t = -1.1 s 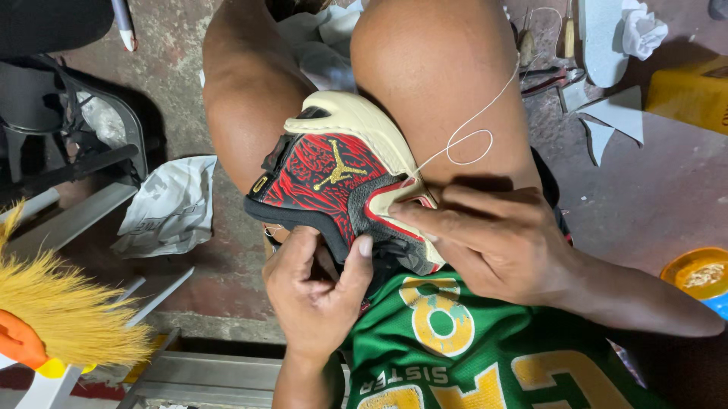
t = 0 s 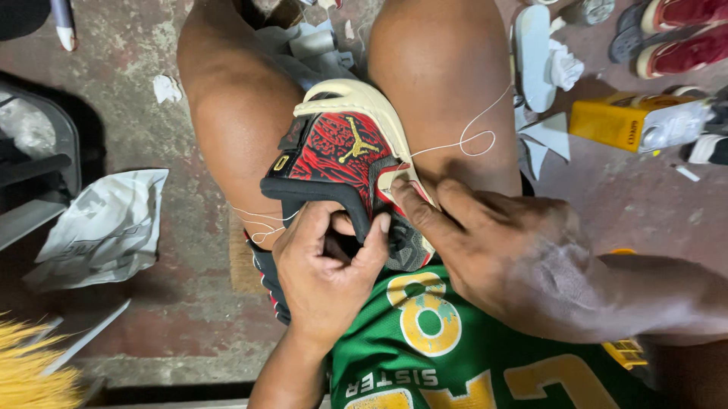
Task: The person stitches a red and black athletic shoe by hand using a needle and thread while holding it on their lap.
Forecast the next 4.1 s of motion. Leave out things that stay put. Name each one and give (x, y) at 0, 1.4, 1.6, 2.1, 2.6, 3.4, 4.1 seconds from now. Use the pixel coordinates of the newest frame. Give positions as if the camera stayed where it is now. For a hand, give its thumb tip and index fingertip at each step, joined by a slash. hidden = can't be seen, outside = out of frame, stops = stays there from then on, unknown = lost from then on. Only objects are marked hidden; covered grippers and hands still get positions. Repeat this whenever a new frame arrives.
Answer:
red and black athletic shoe: (345, 170) (356, 179) (354, 174) (357, 165) (361, 165) (358, 185) (359, 184)
stitching awl needle: hidden (411, 162) hidden hidden hidden (448, 170) hidden
left hand: (383, 218)/(356, 211) (360, 211)/(341, 205) (367, 209)/(349, 208) (368, 207)/(352, 208) (367, 201)/(352, 207) (324, 239)/(321, 234) (348, 210)/(343, 222)
right hand: (448, 231)/(398, 179) (457, 212)/(403, 180) (450, 199)/(423, 171) (450, 210)/(407, 176) (440, 200)/(432, 193) (477, 202)/(422, 190) (470, 211)/(417, 188)

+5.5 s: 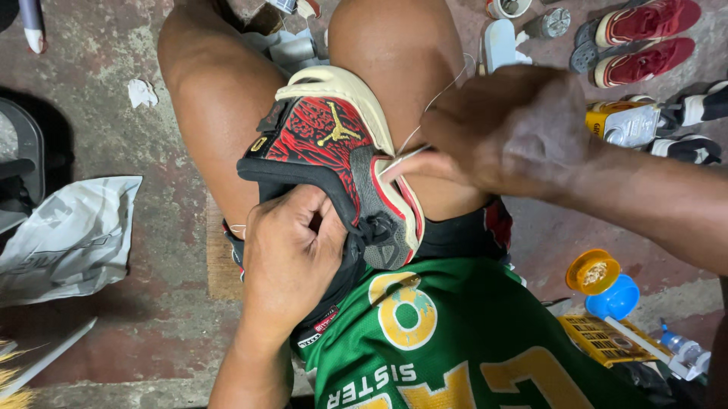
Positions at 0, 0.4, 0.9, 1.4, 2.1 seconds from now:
stitching awl needle: (412, 155) (432, 159) (419, 170) (443, 175) (480, 184)
white thread: (430, 107) (423, 121) (424, 117) (425, 116) (437, 131)
left hand: (338, 198)/(330, 207) (310, 205)/(301, 182) (391, 190)/(387, 172) (374, 200)/(371, 183) (364, 223)/(368, 181)
right hand: (410, 171)/(457, 134) (440, 166)/(474, 147) (430, 174)/(451, 155) (424, 215)/(414, 204) (437, 213)/(435, 201)

